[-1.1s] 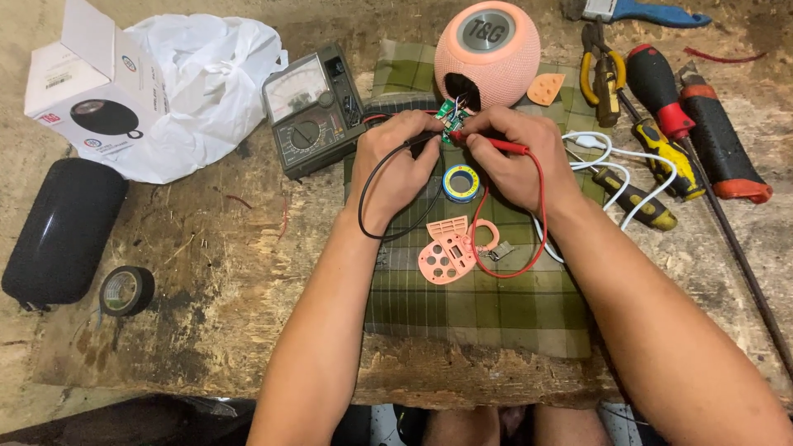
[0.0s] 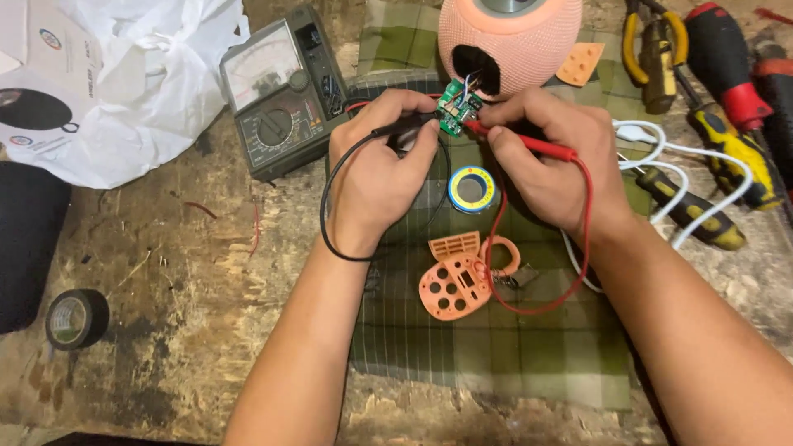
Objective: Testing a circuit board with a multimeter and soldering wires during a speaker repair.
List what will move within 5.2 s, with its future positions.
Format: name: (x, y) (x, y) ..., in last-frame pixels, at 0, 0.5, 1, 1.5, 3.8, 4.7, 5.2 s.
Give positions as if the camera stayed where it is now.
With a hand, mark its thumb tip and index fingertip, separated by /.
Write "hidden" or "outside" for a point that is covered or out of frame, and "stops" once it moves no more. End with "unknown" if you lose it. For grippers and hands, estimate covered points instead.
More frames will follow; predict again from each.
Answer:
red multimeter probe: (535, 145) (528, 146) (526, 148) (525, 150) (568, 202) stops
blue and yellow solder spool: (471, 190) (471, 190) (471, 190) (471, 190) (471, 194) (495, 134) (498, 144)
orange soldering iron: hidden hidden hidden hidden hidden (623, 127) (599, 138)
left hand: (430, 124)/(432, 111) (433, 127)/(437, 115) (433, 130)/(440, 118) (435, 131)/(439, 119) (486, 237)/(482, 180) (465, 154)/(481, 87) (492, 160)/(477, 115)
right hand: (498, 130)/(489, 126) (488, 135)/(483, 127) (484, 139)/(479, 130) (489, 141)/(478, 132) outside (524, 196)/(591, 139) (542, 176)/(581, 150)

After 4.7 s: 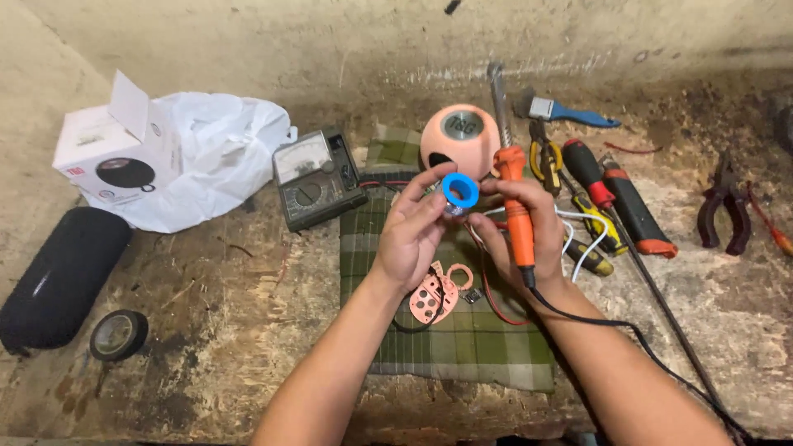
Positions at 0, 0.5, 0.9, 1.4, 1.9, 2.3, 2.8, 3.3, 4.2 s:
blue and yellow solder spool: (458, 192) (461, 198) (455, 198) (454, 199) (410, 224) (409, 211) stops
orange soldering iron: (513, 181) (505, 187) (501, 189) (491, 190) (510, 179) (546, 174) (556, 200) (516, 208) (508, 209)
left hand: (442, 197)/(449, 165) (456, 201)/(448, 180) (458, 202)/(439, 189) (450, 197)/(438, 188) (437, 219)/(442, 224) (426, 191)/(422, 192) (417, 200)/(413, 206) stops
right hand: (472, 216)/(500, 186) (481, 206)/(497, 192) (478, 209)/(489, 195) (476, 210)/(480, 196) (496, 203)/(496, 189) (557, 193)/(556, 166) (583, 195)/(567, 190) (525, 200)/(517, 199) (516, 200)/(507, 197)

